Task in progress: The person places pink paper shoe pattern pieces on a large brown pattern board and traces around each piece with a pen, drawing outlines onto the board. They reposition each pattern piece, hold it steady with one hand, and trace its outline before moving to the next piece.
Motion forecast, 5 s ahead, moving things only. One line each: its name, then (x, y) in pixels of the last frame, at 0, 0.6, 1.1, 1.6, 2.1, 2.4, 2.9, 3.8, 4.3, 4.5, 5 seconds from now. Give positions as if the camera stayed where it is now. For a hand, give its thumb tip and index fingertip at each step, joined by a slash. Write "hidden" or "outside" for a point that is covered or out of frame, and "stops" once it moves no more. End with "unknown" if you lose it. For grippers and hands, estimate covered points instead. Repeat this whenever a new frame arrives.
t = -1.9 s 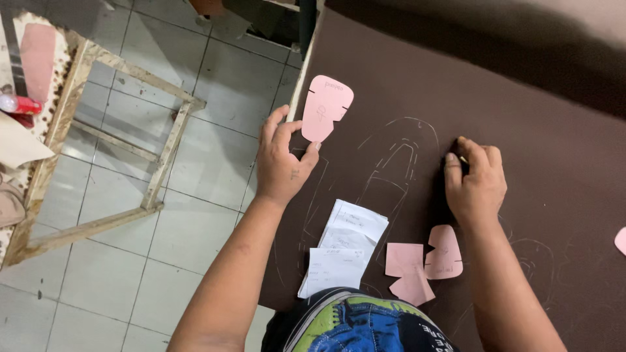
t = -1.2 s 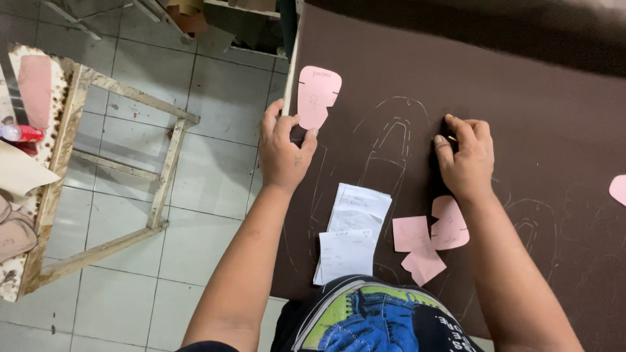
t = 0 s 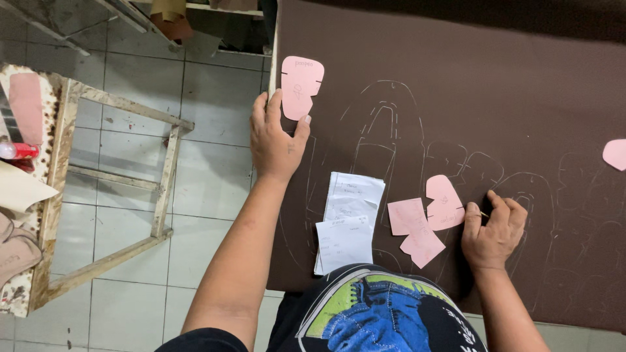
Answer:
larger pink notched paper pattern: (300, 87) (300, 86) (301, 86) (298, 84) (300, 85) (316, 87) (454, 102) stops
thin gold pen: (484, 214) (483, 213) (411, 152) (324, 79) (325, 65) (344, 77) (495, 86) (479, 86) (486, 89) stops
left hand: (306, 120)/(277, 91) (306, 120)/(278, 91) (306, 119)/(279, 92) (305, 118)/(278, 100) (304, 119)/(281, 99) (314, 120)/(286, 96) (316, 122)/(288, 98) (441, 141)/(431, 106) (430, 131)/(435, 105) stops
right hand: (471, 208)/(491, 198) (471, 207)/(491, 199) (437, 161)/(441, 154) (320, 85)/(324, 66) (313, 83)/(322, 60) (337, 86)/(349, 69) (477, 95)/(483, 78) (463, 94)/(474, 73) (464, 115)/(473, 81) stops

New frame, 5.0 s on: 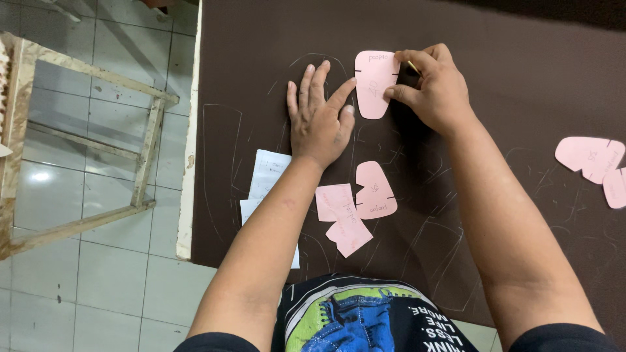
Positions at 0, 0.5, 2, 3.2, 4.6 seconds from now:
thin gold pen: (413, 66) (413, 66) (400, 53) hidden (393, 49)
left hand: (349, 111)/(354, 83) (361, 116)/(355, 81) (358, 114)/(375, 102) (384, 140)/(379, 109) (370, 103)/(373, 104)
right hand: (386, 95)/(401, 56) (386, 95)/(401, 56) (397, 64)/(397, 51) (356, 95)/(357, 94) (396, 44)/(401, 37)

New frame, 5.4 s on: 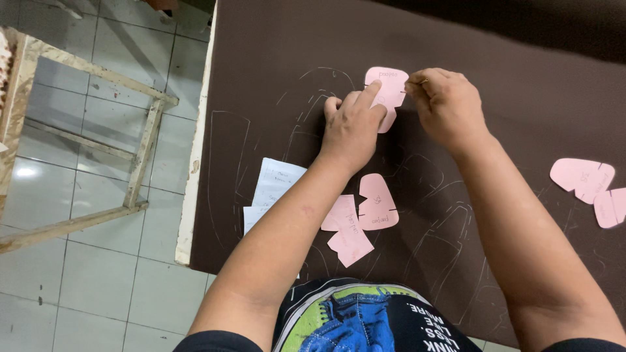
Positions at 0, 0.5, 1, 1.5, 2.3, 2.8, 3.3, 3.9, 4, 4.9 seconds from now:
thin gold pen: (411, 83) (416, 98) (410, 113) (395, 132) (408, 204) (495, 285) (500, 295) hidden hidden hidden
left hand: (384, 117)/(382, 120) (371, 121)/(381, 119) (370, 117)/(382, 117) (370, 111)/(381, 112) (383, 126)/(387, 115) (392, 133)/(393, 123) (392, 154)/(398, 123) (479, 234)/(470, 197) (480, 234)/(471, 198) (472, 229)/(469, 194)
right hand: (408, 86)/(413, 83) (412, 99)/(417, 95) (406, 116)/(408, 112) (391, 136)/(392, 133) (409, 217)/(407, 196) (488, 283)/(503, 271) (493, 293)/(513, 282) (617, 325)/outside outside unknown

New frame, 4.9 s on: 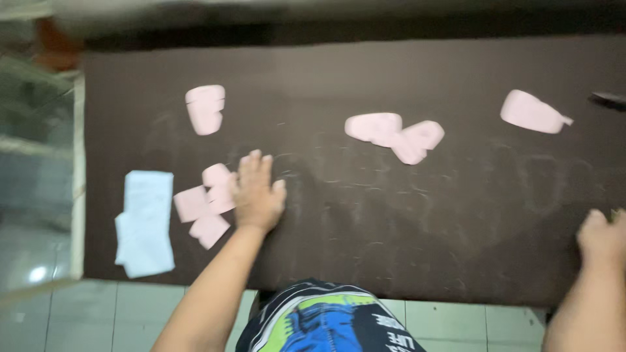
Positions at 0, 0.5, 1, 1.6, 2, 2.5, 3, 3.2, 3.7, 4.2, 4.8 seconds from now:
larger pink notched paper pattern: (205, 109) (205, 109) (205, 109) (205, 108) (170, 90) (99, 108) stops
thin gold pen: hidden (246, 165) (191, 153) (185, 90) (147, 51) (79, 71) (90, 71) stops
left hand: (280, 185)/(265, 157) (223, 191)/(221, 169) (83, 153)/(71, 134) (76, 139)/(57, 118) (64, 127)/(55, 115) (68, 131)/(49, 117) (75, 130)/(56, 118) stops

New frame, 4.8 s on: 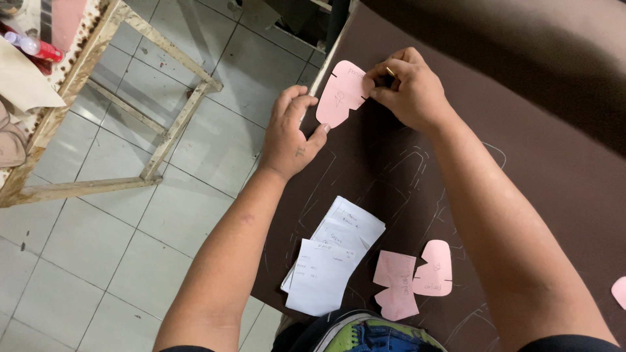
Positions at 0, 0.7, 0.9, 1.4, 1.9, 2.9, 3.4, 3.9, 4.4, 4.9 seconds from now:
smaller pink notched paper pattern: (433, 269) (433, 269) (433, 269) (433, 269) (433, 269) (399, 148) (383, 115) stops
thin gold pen: (390, 72) (390, 76) (391, 75) (391, 75) (460, 210) (439, 135) (417, 110) (439, 106) (414, 112) (418, 113)
left hand: (325, 128)/(314, 101) (325, 128)/(317, 103) (326, 126)/(316, 101) (326, 127)/(318, 103) (328, 131)/(321, 111) (328, 130)/(318, 108) (329, 127)/(319, 106) (327, 127)/(319, 106) (339, 131)/(320, 106) (345, 123)/(320, 104)
right hand: (368, 92)/(370, 76) (368, 95)/(371, 76) (375, 91)/(371, 76) (377, 88)/(369, 76) (441, 207)/(445, 195) (425, 151)/(430, 141) (394, 131)/(412, 97) (414, 114)/(418, 89) (385, 134)/(413, 104) (385, 131)/(418, 111)

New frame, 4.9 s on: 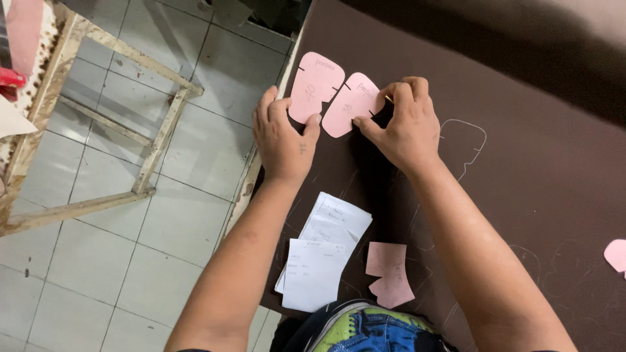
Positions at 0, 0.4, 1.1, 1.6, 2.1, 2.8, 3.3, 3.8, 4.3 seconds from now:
thin gold pen: (389, 99) (390, 98) (393, 100) (423, 93) (409, 168) (364, 84) (360, 78) (356, 72) (352, 66)
left hand: (317, 118)/(288, 101) (322, 113)/(293, 99) (323, 127)/(291, 100) (322, 131)/(283, 91) (313, 125)/(290, 91) (312, 125)/(291, 97) (282, 120)/(280, 99) (294, 126)/(281, 102) (315, 120)/(302, 102)
right hand: (358, 122)/(388, 97) (357, 121)/(388, 98) (374, 112)/(391, 97) (407, 99)/(401, 88) (401, 165)/(404, 157) (347, 99)/(347, 69) (348, 101)/(346, 69) (350, 102)/(348, 69) (350, 82)/(347, 61)

